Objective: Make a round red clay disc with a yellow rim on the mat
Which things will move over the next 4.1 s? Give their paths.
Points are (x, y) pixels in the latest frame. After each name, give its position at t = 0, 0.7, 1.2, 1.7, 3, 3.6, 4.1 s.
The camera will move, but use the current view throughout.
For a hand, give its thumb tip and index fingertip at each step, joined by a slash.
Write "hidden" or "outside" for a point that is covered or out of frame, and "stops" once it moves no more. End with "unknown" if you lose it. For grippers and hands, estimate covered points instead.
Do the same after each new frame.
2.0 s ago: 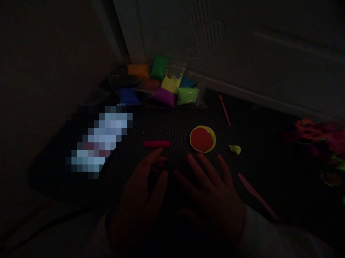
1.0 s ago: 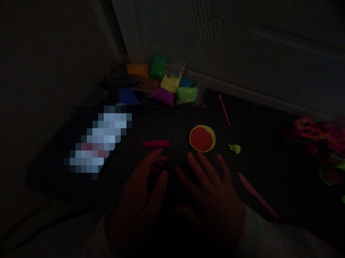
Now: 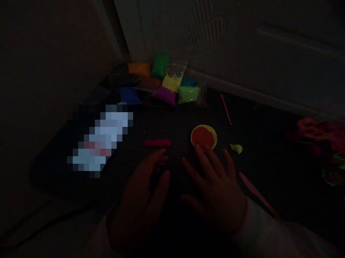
right hand: (179, 202)/(178, 165) (180, 198)/(179, 163) (181, 192)/(179, 161) (179, 193)/(178, 161) (177, 194)/(178, 158) (186, 186)/(180, 163) (184, 170)/(188, 165)

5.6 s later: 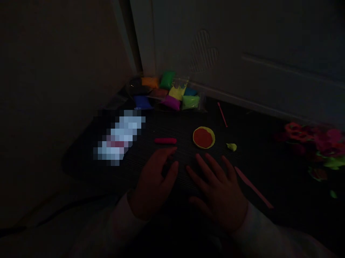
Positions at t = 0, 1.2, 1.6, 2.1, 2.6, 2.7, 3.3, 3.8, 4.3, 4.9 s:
left hand: (175, 163)/(178, 149) (180, 174)/(185, 156) (181, 177)/(190, 167) (185, 180)/(191, 170) stops
right hand: (188, 198)/(186, 169) (194, 196)/(193, 166) (208, 185)/(198, 173) (199, 191)/(191, 177) (198, 193)/(192, 179) stops

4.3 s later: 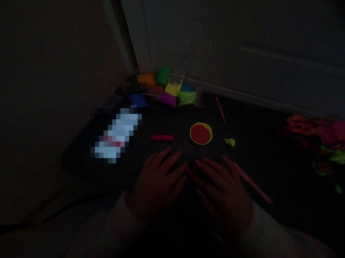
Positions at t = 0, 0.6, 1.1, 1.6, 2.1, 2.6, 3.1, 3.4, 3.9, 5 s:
thin pink-red clay roll: (190, 171) (191, 173) (191, 173) (188, 170) (188, 170) (198, 171) (198, 173) (196, 174) (194, 171) (192, 171)
left hand: (182, 177)/(186, 166) (182, 179)/(188, 167) (185, 185)/(189, 171) (178, 170)/(182, 159) (182, 166)/(186, 165) (192, 173)/(196, 167) (193, 174)/(196, 171) (190, 173)/(191, 172) (186, 171)/(186, 169) (186, 181)/(191, 171)
right hand: (197, 189)/(190, 177) (197, 190)/(190, 177) (197, 190)/(190, 177) (197, 188)/(191, 175) (201, 185)/(194, 172) (204, 177)/(201, 174) (207, 178)/(203, 174) (205, 178)/(202, 176) (207, 176)/(203, 172) (201, 183)/(194, 173)

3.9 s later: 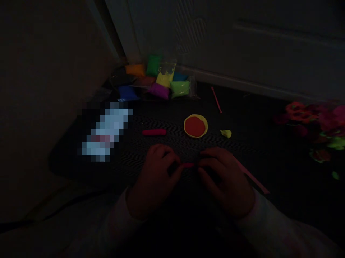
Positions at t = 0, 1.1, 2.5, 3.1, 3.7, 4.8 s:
left hand: (180, 165)/(180, 164) (180, 176)/(185, 165) (176, 175)/(180, 166) (178, 176)/(181, 165) stops
right hand: (202, 170)/(198, 166) (196, 177)/(189, 167) (200, 175)/(194, 168) (197, 179)/(190, 169) stops

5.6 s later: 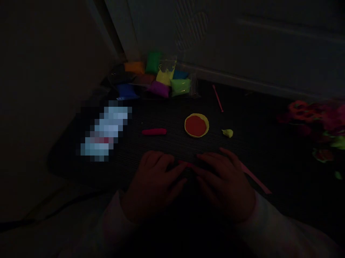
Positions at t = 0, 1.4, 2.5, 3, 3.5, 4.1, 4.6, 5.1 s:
thin pink-red clay roll: (188, 165) (187, 164) (188, 164) (189, 165) (188, 164) (187, 163) (189, 156) (189, 155)
left hand: (182, 179)/(187, 165) (178, 175)/(181, 160) (180, 176)/(184, 163) (180, 177)/(184, 163) (184, 181)/(189, 163) (188, 186)/(193, 166) (189, 188)/(196, 167) (181, 154)/(186, 145)
right hand: (199, 177)/(192, 169) (200, 177)/(193, 169) (198, 178)/(191, 167) (200, 178)/(194, 170) (203, 176)/(197, 169) (205, 178)/(198, 171) (209, 174)/(202, 167) (211, 170)/(203, 165)

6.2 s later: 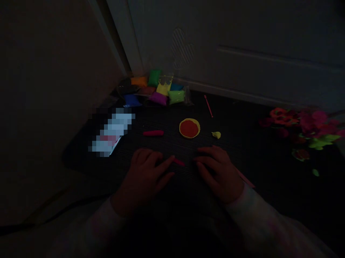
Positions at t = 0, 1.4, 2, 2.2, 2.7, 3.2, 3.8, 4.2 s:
thin pink-red clay roll: (178, 161) (176, 159) (175, 158) (176, 160) (175, 157) (178, 154) (179, 156) (176, 158)
left hand: (170, 172)/(174, 158) (177, 177)/(180, 161) (169, 158)/(171, 154) (169, 160)/(172, 158) (167, 162)/(171, 156) (177, 168)/(181, 156) stops
right hand: (200, 165)/(194, 161) (199, 165)/(194, 161) (197, 165)/(192, 161) (196, 165)/(192, 161) (197, 166)/(192, 161) (187, 165)/(181, 153) (187, 165)/(183, 153) (186, 166)/(182, 156)

